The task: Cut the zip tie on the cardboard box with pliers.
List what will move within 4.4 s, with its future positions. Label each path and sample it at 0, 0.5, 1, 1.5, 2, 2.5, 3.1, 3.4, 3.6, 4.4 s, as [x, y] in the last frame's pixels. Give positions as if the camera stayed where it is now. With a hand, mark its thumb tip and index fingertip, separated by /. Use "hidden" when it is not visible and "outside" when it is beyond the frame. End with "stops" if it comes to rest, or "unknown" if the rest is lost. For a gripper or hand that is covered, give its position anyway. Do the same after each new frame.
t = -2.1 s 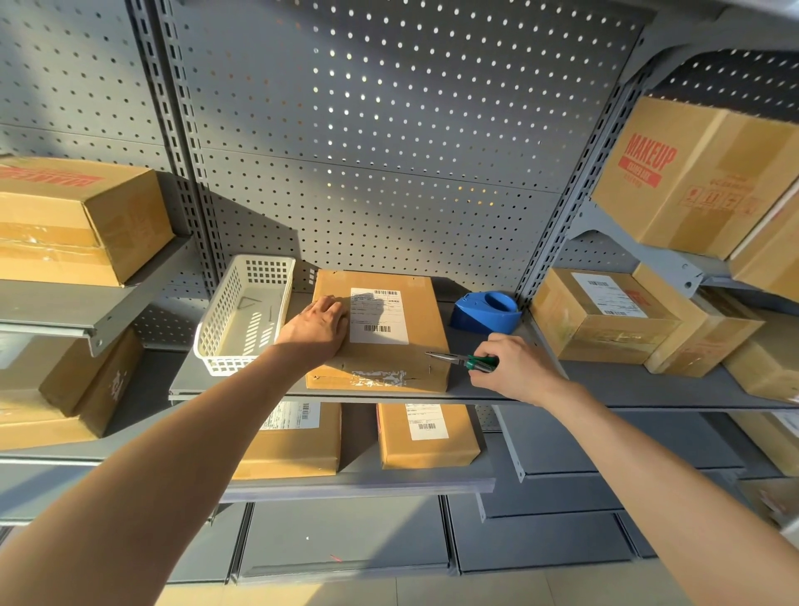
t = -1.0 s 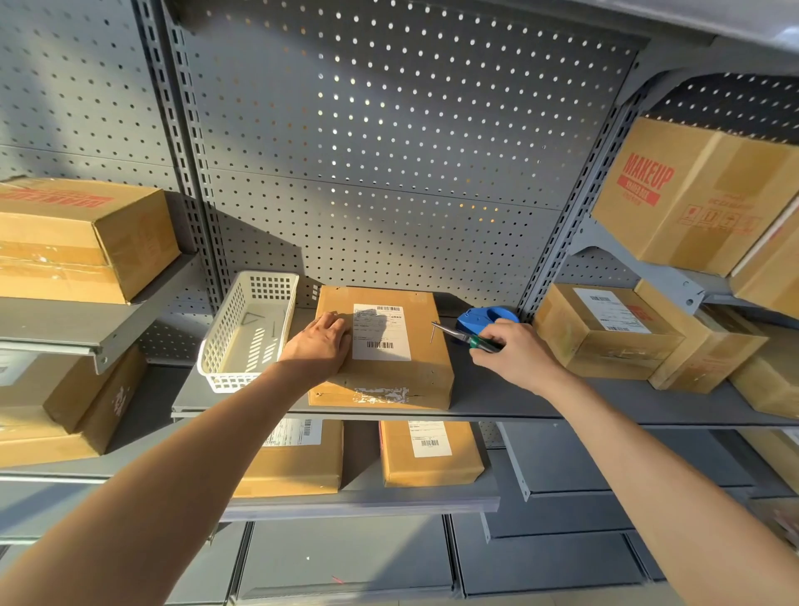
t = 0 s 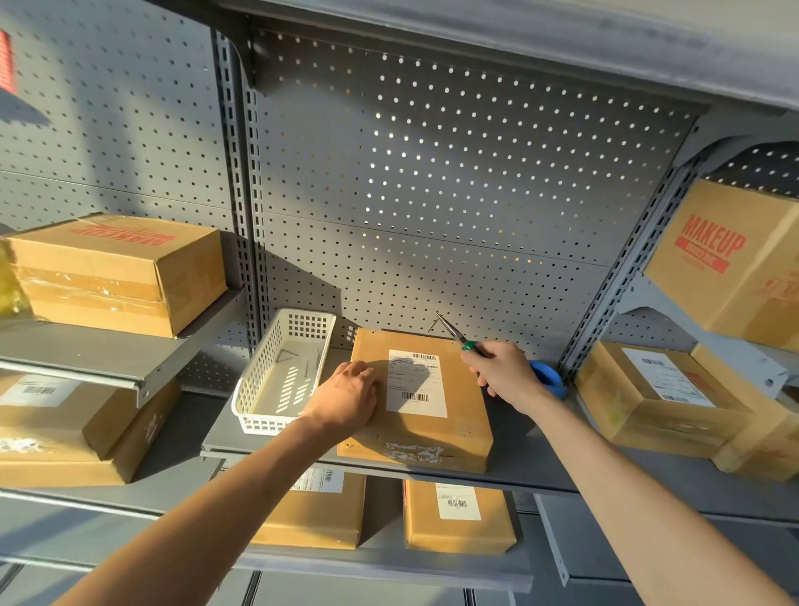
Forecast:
green-handled pliers: [464, 342] [441, 323] [408, 313] [376, 308] [350, 316] [346, 326] [344, 327] [345, 324] [349, 322] [404, 324]
cut black zip tie: [433, 324] [411, 306] [379, 297] [345, 300] [320, 314] [317, 329] [312, 354] [310, 368] stops
right hand: [464, 354]/[469, 367] [440, 336]/[445, 350] [408, 325]/[412, 337] [377, 319]/[386, 329] [353, 327]/[365, 330] [345, 334]/[357, 329] [343, 335]/[351, 327] [343, 334]/[350, 325] [346, 333]/[354, 326] [402, 332]/[407, 325]

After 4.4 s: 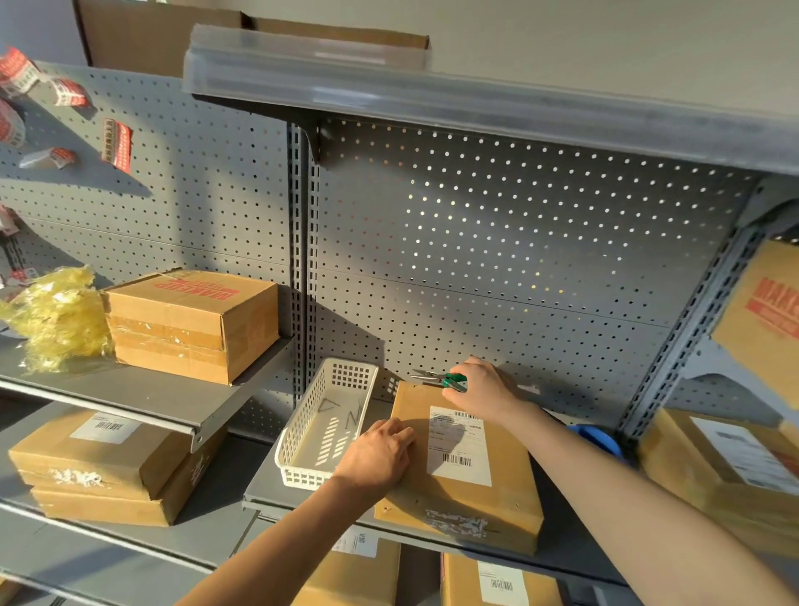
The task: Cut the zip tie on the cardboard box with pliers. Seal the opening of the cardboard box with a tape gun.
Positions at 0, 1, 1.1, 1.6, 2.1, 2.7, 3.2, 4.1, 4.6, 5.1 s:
green-handled pliers: [447, 380] [564, 436] [568, 441] [592, 484] [591, 509] [588, 516] stops
blue tape gun: [595, 441] [595, 441] [595, 441] [595, 441] [595, 441] [595, 441] [595, 441] [582, 449] [581, 447] [587, 445]
right hand: [445, 389]/[450, 381] [556, 442]/[561, 436] [564, 451]/[567, 443] [587, 492]/[596, 497] [583, 518]/[599, 524] [579, 520]/[595, 509] [581, 518]/[593, 499] [573, 460]/[586, 443] [560, 467]/[583, 446] [562, 460]/[591, 443]

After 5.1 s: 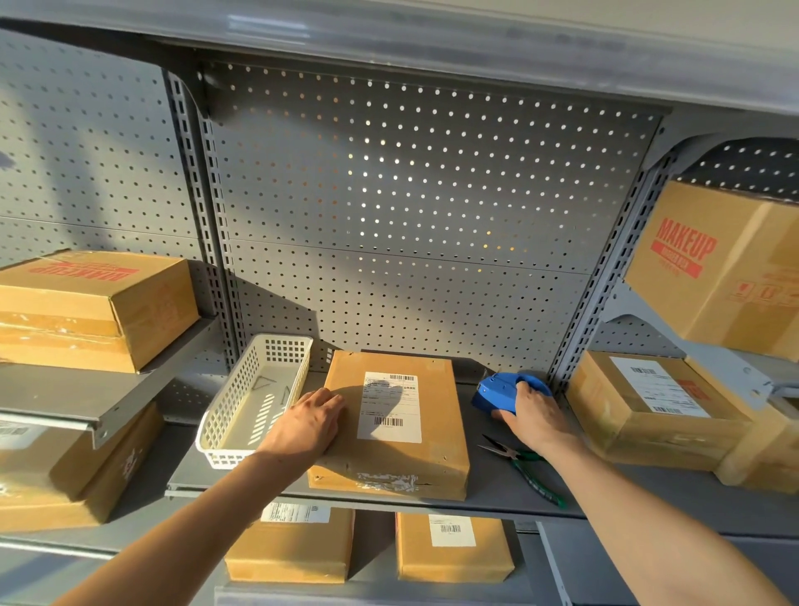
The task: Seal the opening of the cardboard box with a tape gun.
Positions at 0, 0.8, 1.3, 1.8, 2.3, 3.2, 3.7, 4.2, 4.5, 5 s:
blue tape gun: [507, 394] [504, 394] [474, 436] [538, 543] outside outside outside outside outside outside
left hand: [340, 405]/[344, 398] [363, 394]/[363, 395] [421, 367]/[419, 345] [434, 382]/[434, 369] [448, 407]/[445, 399] [448, 418]/[442, 419] [450, 434]/[439, 433] [448, 427]/[440, 431] [444, 415]/[435, 415] [452, 413]/[444, 414]
right hand: [494, 409]/[521, 390] [476, 399]/[502, 372] [452, 420]/[473, 383] [466, 442]/[491, 403] [471, 480]/[515, 462] [442, 491]/[469, 495] [434, 504]/[462, 516] [433, 500]/[455, 526] [439, 534]/[455, 564] [449, 541]/[460, 575]

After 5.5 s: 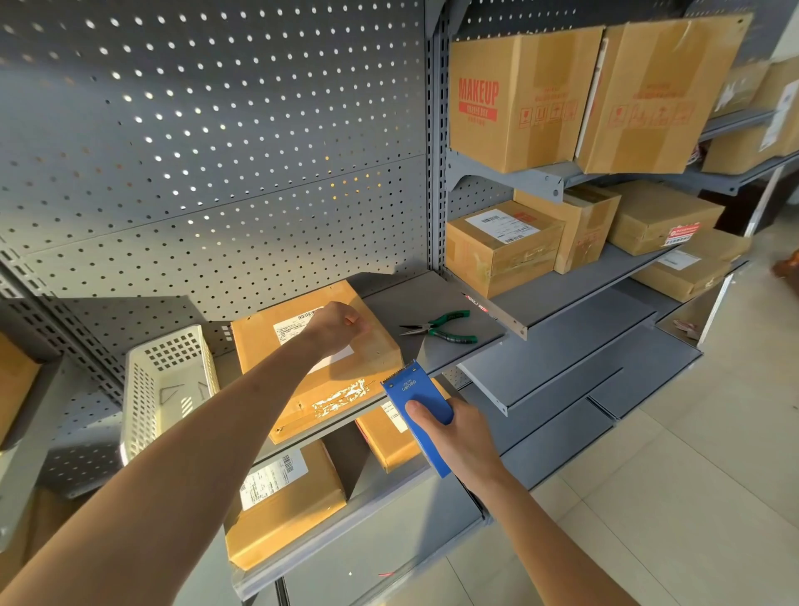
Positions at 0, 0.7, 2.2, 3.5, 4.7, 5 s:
blue tape gun: [419, 410] [419, 411] [410, 409] [403, 404] [405, 394] [406, 393]
right hand: [410, 403]/[430, 425] [409, 404]/[433, 430] [398, 397]/[421, 425] [391, 387]/[424, 419] [391, 385]/[429, 406] [392, 387]/[432, 403]

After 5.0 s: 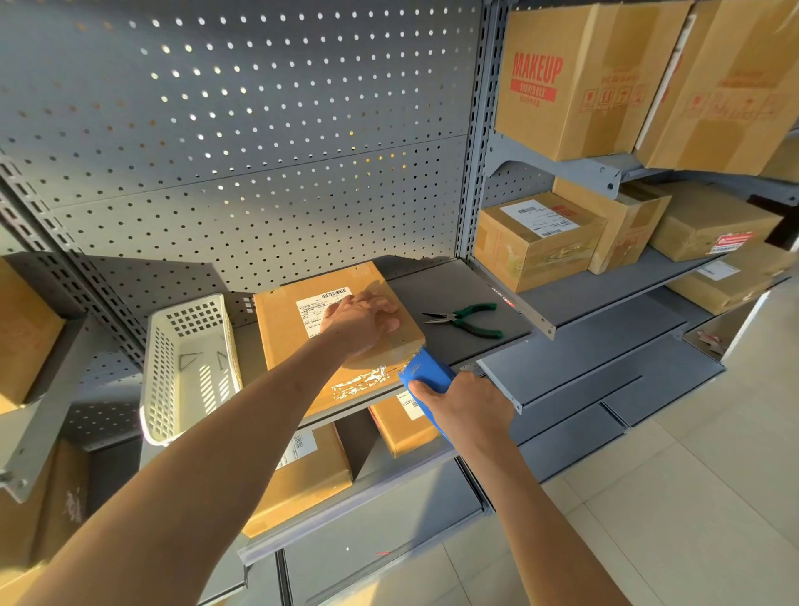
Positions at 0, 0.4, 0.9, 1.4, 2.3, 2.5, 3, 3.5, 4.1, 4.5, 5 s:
blue tape gun: [428, 384] [440, 395] [442, 387] [413, 364] [362, 364] [361, 365] [356, 370] [335, 374] [315, 391] [311, 400] [304, 413]
left hand: [395, 320]/[396, 308] [392, 319]/[395, 305] [385, 319]/[393, 302] [387, 306]/[390, 312] [335, 322]/[336, 335] [324, 311]/[336, 333] [332, 325]/[324, 337] [311, 329]/[304, 325] [301, 343]/[294, 348] [298, 350]/[289, 354] [289, 349]/[283, 352]
right hand: [415, 376]/[454, 396] [429, 390]/[466, 413] [431, 380]/[459, 407] [408, 378]/[435, 375] [362, 383]/[381, 358] [360, 387]/[378, 359] [357, 391]/[373, 364] [330, 396]/[355, 367] [307, 411]/[347, 402] [297, 417]/[341, 408] [291, 425]/[336, 420]

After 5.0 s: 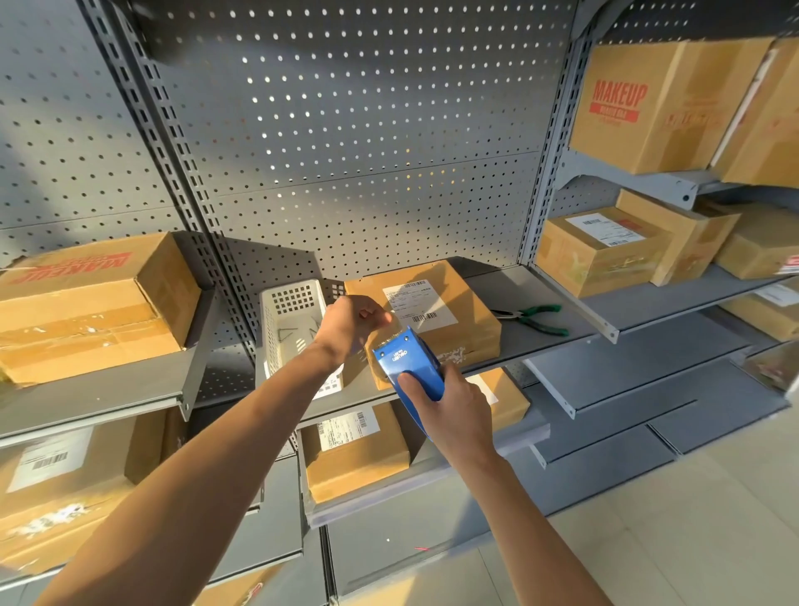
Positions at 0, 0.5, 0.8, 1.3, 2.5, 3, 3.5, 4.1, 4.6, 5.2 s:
blue tape gun: [409, 371] [418, 389] [421, 400] [422, 409] [420, 417] [419, 415] [417, 417] [413, 413] [409, 409] [408, 406]
left hand: [391, 321]/[388, 323] [385, 316]/[382, 318] [384, 321]/[382, 322] [388, 329]/[384, 330] [393, 336]/[389, 337] stops
right hand: [405, 377]/[432, 383] [414, 395]/[437, 408] [414, 398]/[434, 418] [415, 405]/[432, 430] [414, 406]/[429, 429] [413, 405]/[431, 430] [411, 407]/[430, 432] [405, 400]/[425, 426] [401, 393]/[423, 422] [396, 388]/[420, 426]

